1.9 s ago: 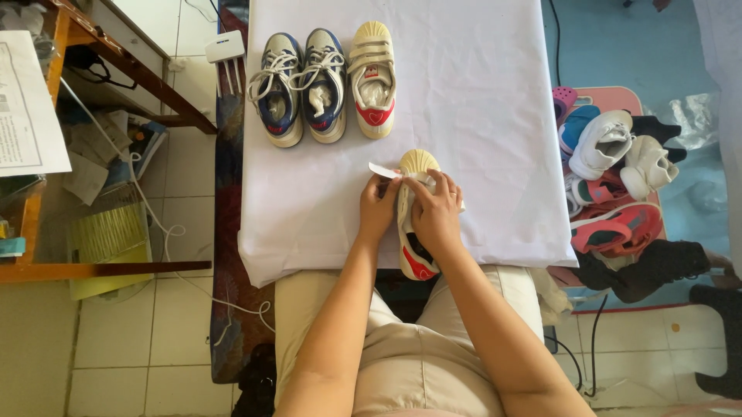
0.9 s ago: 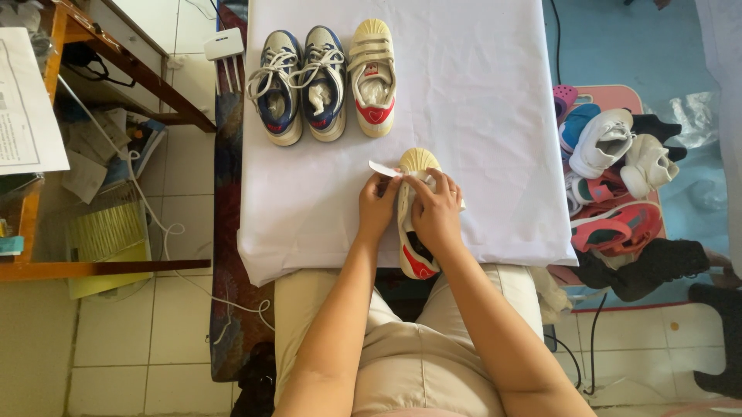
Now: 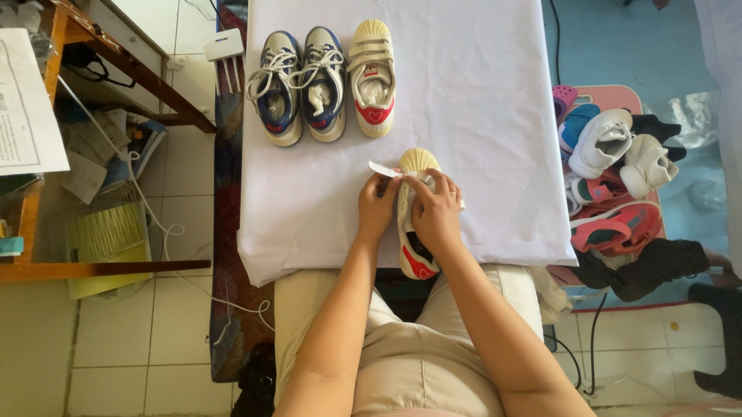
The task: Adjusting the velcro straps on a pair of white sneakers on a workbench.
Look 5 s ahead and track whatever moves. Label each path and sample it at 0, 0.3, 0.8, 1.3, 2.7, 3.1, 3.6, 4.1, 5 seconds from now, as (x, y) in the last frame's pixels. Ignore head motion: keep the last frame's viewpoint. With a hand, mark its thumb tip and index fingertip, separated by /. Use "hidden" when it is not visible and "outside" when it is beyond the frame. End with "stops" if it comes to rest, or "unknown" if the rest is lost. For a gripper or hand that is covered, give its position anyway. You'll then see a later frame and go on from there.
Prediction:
left hand: (402, 173)/(398, 174) (402, 174)/(398, 174) (402, 174)/(398, 174) (404, 173)/(399, 173) (416, 190)/(408, 174) (415, 190)/(409, 173) (412, 190)/(411, 177) stops
right hand: (419, 197)/(405, 180) (419, 198)/(405, 180) (419, 197)/(406, 180) (419, 197)/(407, 180) (416, 194)/(434, 163) (416, 193)/(432, 162) (415, 193)/(439, 170) (416, 193)/(439, 177) (416, 195)/(436, 182)

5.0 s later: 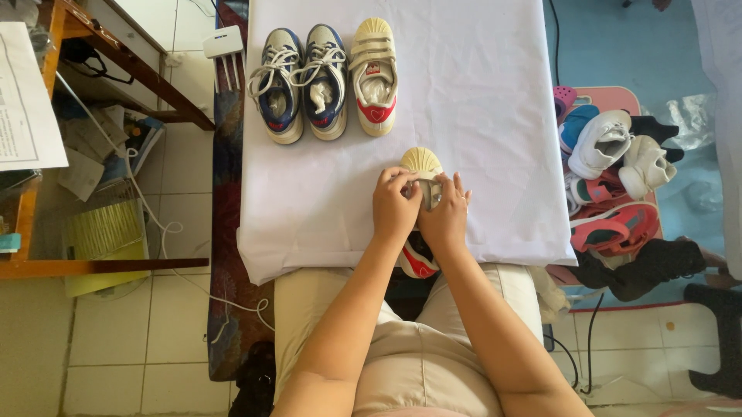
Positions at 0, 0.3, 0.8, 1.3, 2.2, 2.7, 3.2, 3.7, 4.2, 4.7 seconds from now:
right hand: (416, 194)/(436, 181) (416, 196)/(437, 178) (415, 195)/(423, 174) (417, 195)/(425, 172) (429, 196)/(437, 172) (445, 185)/(457, 177) (445, 190)/(469, 168) (453, 192)/(452, 187) (439, 181)/(451, 182) (440, 174)/(435, 160)

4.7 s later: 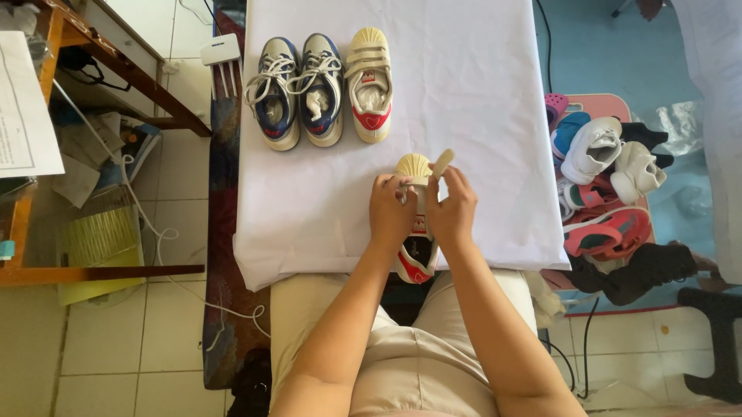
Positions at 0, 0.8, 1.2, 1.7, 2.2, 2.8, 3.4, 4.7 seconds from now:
left hand: (410, 190)/(410, 183) (414, 187)/(405, 186) (418, 190)/(404, 189) (414, 207)/(396, 186) (395, 199)/(390, 198) stops
right hand: (435, 180)/(429, 165) (415, 186)/(416, 174) (418, 187)/(421, 174) (418, 187)/(422, 175) (414, 187)/(416, 176) (419, 189)/(420, 182) (416, 190)/(415, 180) (404, 202)/(406, 198)

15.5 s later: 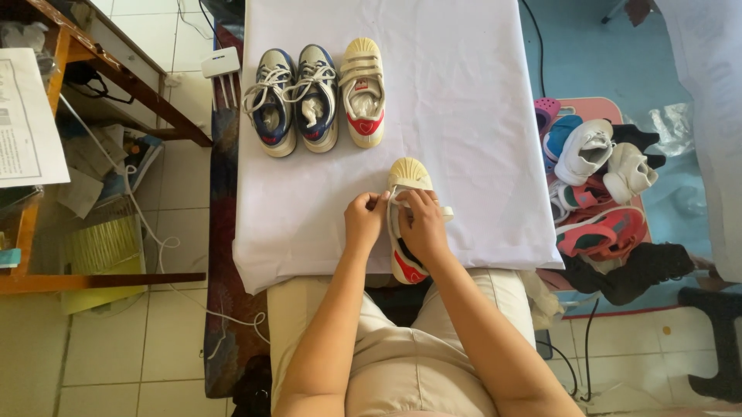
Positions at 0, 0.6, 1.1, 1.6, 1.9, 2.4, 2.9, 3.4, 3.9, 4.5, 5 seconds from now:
left hand: (388, 193)/(386, 204) (389, 194)/(387, 203) (387, 196)/(386, 202) (384, 196)/(385, 204) (389, 194)/(388, 204) (392, 196)/(390, 201) (387, 197)/(388, 205) (380, 191)/(378, 198) (387, 194)/(384, 204) (372, 192)/(372, 199) (395, 191)/(383, 208)
right hand: (401, 208)/(399, 201) (401, 208)/(400, 203) (402, 209)/(400, 203) (398, 208)/(402, 187) (399, 208)/(413, 180) (407, 208)/(414, 185) stops

